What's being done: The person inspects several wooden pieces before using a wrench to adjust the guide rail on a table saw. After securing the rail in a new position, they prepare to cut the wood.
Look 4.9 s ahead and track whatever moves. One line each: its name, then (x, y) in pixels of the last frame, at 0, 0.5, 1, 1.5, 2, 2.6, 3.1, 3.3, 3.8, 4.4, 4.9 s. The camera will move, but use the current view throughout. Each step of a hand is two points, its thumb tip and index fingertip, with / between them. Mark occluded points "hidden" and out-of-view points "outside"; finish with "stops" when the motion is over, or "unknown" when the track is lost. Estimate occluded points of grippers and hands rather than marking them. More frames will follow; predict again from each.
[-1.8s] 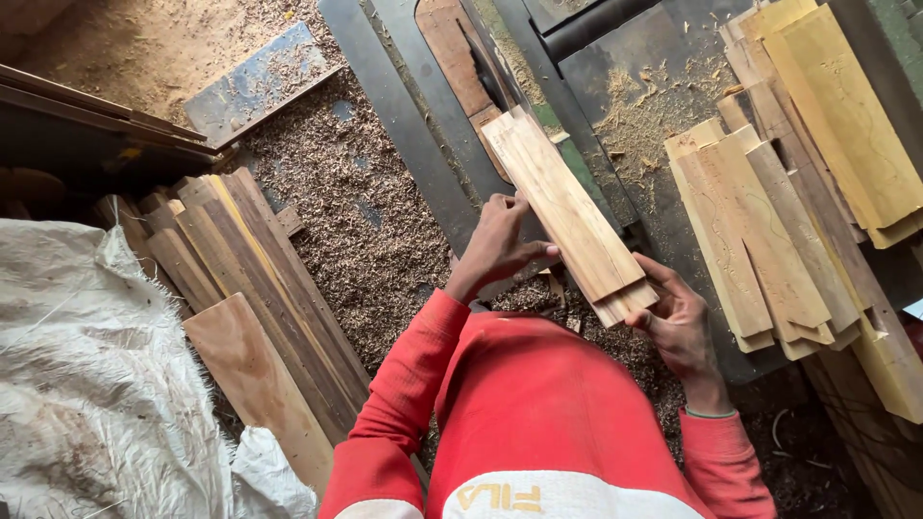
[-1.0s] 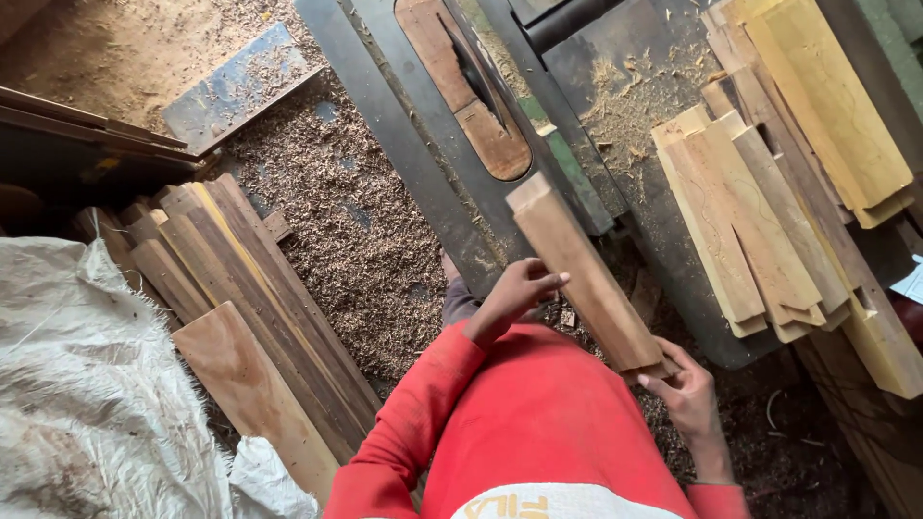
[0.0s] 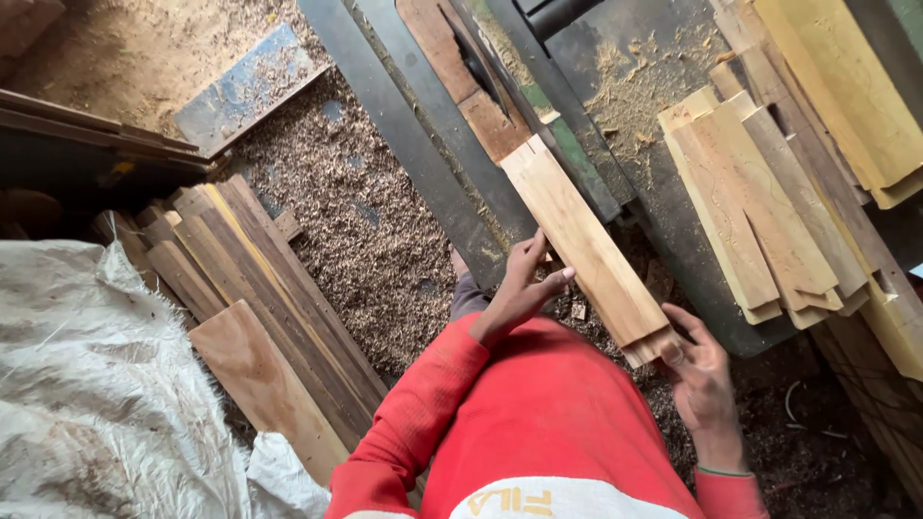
wooden board with tenon ends: (586, 248) (572, 214) (555, 192) (576, 234) (600, 267) (598, 277) (591, 250) (586, 244) (567, 213) (557, 192) (557, 194)
left hand: (571, 276)/(551, 224) (557, 244)/(525, 195) (541, 217)/(512, 181) (548, 227)/(538, 229) (604, 296)/(599, 275) (567, 292)/(593, 272) (561, 284)/(542, 231) (566, 292)/(541, 228) (561, 263)/(522, 198) (553, 246)/(514, 185) (549, 243)/(514, 182)
right hand: (664, 346)/(665, 309) (637, 319)/(646, 271) (623, 287)/(633, 245) (645, 319)/(647, 294) (664, 352)/(671, 332) (708, 355)/(649, 325) (680, 329)/(659, 303) (665, 327)/(653, 296) (630, 316)/(634, 263) (617, 290)/(625, 237) (617, 293)/(624, 239)

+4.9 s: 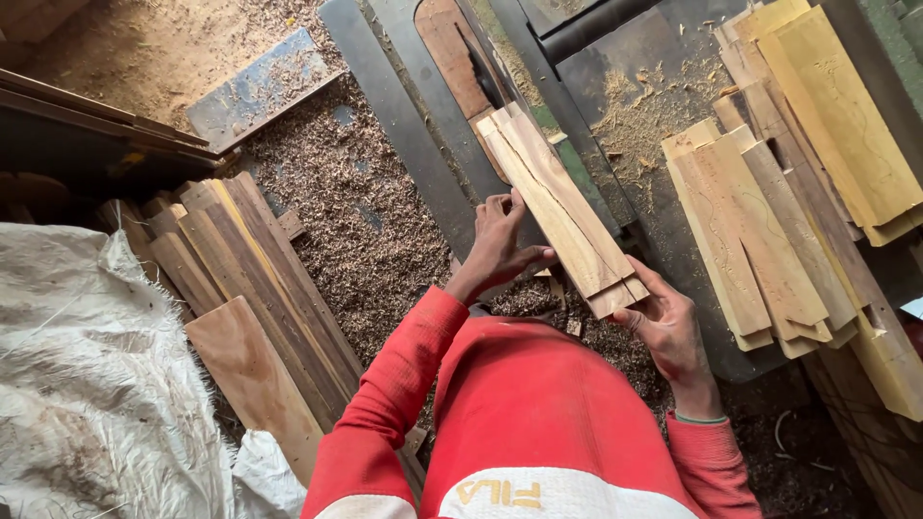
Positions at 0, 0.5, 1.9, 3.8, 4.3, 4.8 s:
wooden board with tenon ends: (561, 209) (588, 266) (665, 244) hidden (692, 226) (692, 226)
left hand: (551, 257)/(520, 195) (571, 303)/(545, 241) (656, 331)/(653, 315) unknown
right hand: (614, 312)/(625, 259) (654, 360)/(656, 321) (695, 341)/(757, 311) outside unknown

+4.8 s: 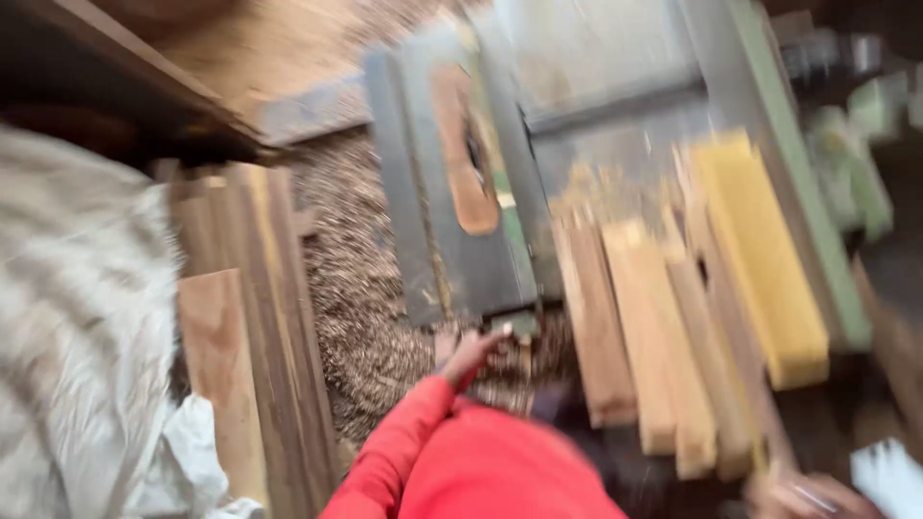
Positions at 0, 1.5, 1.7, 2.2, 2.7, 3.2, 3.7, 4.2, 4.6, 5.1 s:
metal ring wrench: (810, 497) hidden hidden (477, 346) (462, 347) (325, 254) (220, 129) (311, 0) (378, 11) (418, 25)
left hand: (505, 332)/(507, 343) (461, 353)/(463, 321) (469, 356)/(472, 347) (441, 356)/(442, 362) (428, 369)/(427, 373) (290, 264)/(300, 288) (194, 151)/(208, 159) outside outside outside
right hand: (780, 514)/(773, 518) (509, 354)/(513, 344) (487, 356)/(493, 340) (495, 343)/(499, 343) (495, 339)/(488, 339) (326, 263)/(327, 263) (206, 110)/(206, 124) outside/(324, 3) (393, 17)/(402, 19) (417, 29)/(424, 31)

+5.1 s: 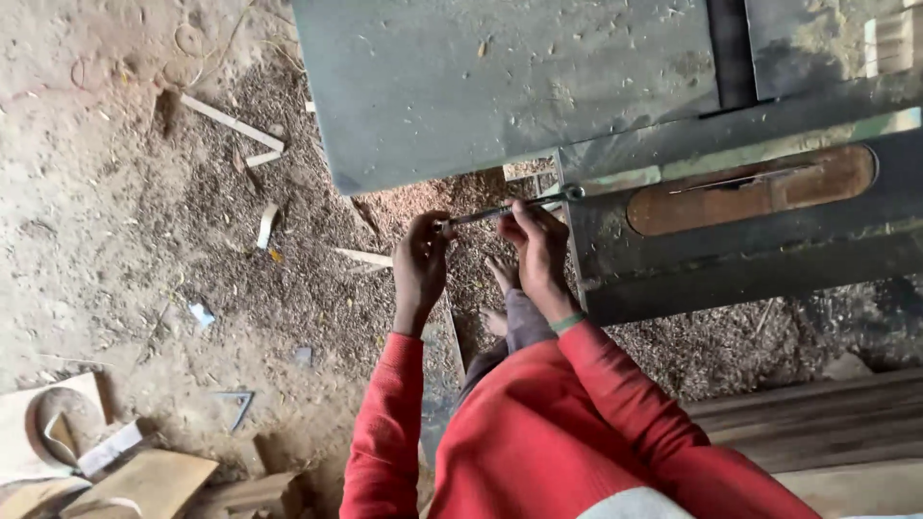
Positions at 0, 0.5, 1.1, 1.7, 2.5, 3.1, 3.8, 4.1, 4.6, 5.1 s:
metal ring wrench: (508, 209) (502, 201) (508, 173) (496, 163) (514, 225) (566, 241) (676, 401) (698, 465) outside outside
left hand: (447, 230)/(446, 221) (439, 200)/(439, 194) (454, 143)/(450, 129) (442, 125)/(441, 127) (453, 261)/(456, 281) (527, 289)/(535, 289) (558, 193)/(557, 180) (555, 189)/(552, 177) (546, 187)/(544, 175) (560, 188)/(554, 179)
right hand: (520, 206)/(511, 202) (510, 204)/(495, 202) (522, 172)/(510, 161) (515, 168)/(501, 158) (519, 222)/(508, 229) (561, 243)/(549, 252) (590, 404)/(615, 388) (588, 431)/(621, 424) (567, 450)/(595, 458) (602, 461)/(646, 482)

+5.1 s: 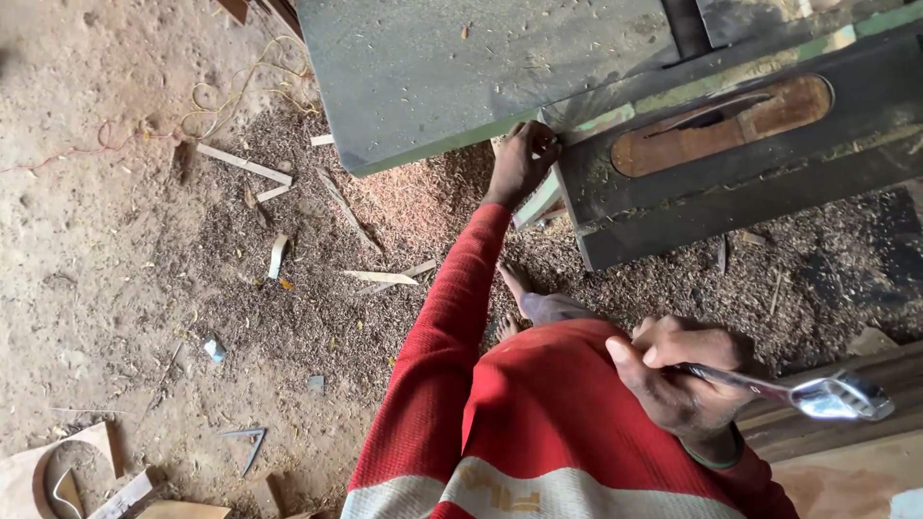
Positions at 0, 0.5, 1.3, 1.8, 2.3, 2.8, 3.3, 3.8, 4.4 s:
metal ring wrench: (757, 385) (754, 400) (716, 379) (743, 390) (759, 299) (787, 410) outside outside outside
green metal guide rail: (750, 74) (750, 74) (750, 74) (750, 74) (750, 74) (750, 74) (750, 74) (763, 7) (750, 16)
left hand: (557, 145)/(550, 139) (555, 143)/(547, 136) (553, 136)/(541, 128) (550, 154)/(566, 150) (545, 163)/(536, 158) (486, 135)/(488, 131) (497, 125)/(496, 132) (490, 107)/(492, 114) (493, 110)/(496, 115)
right hand: (620, 342)/(664, 346) (620, 350)/(655, 346) (616, 348)/(641, 333) (654, 368)/(666, 353) (694, 302)/(694, 288) (735, 409)/(742, 403) outside outside (921, 30)/(914, 25)

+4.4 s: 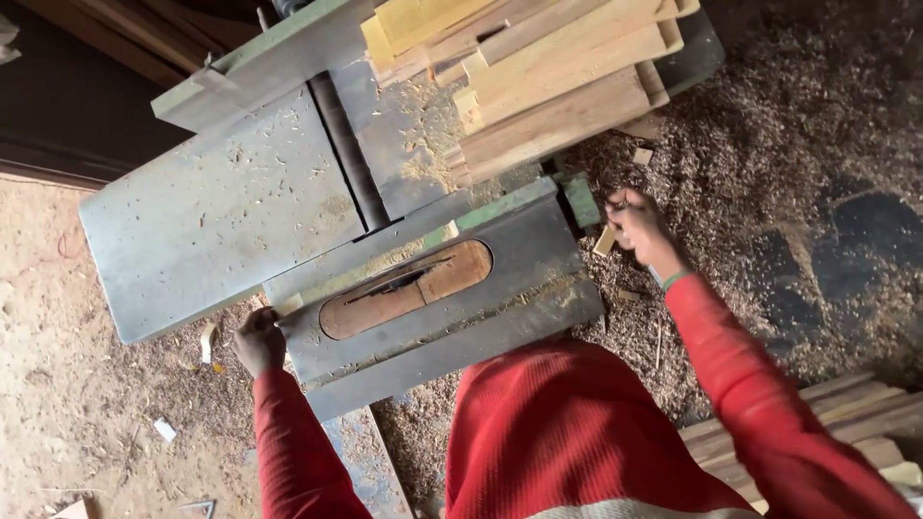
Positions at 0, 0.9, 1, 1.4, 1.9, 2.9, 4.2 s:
metal ring wrench: (620, 211) (621, 205) (622, 203) (634, 214) (641, 262) (633, 237) (640, 207)
green metal guide rail: (418, 247) (432, 241) (431, 239) (437, 242) (431, 247) (429, 234) (376, 259)
left hand: (265, 311)/(274, 311) (273, 323)/(279, 319) (269, 322)/(277, 319) (271, 318)/(279, 315) (278, 320)/(283, 318) (276, 319)/(285, 315) (278, 321)/(299, 325)
right hand: (611, 213)/(606, 208) (621, 215)/(614, 205) (622, 213)/(615, 201) (625, 219)/(618, 212) (620, 214)/(621, 214) (627, 220)/(634, 230) (612, 208)/(616, 210)

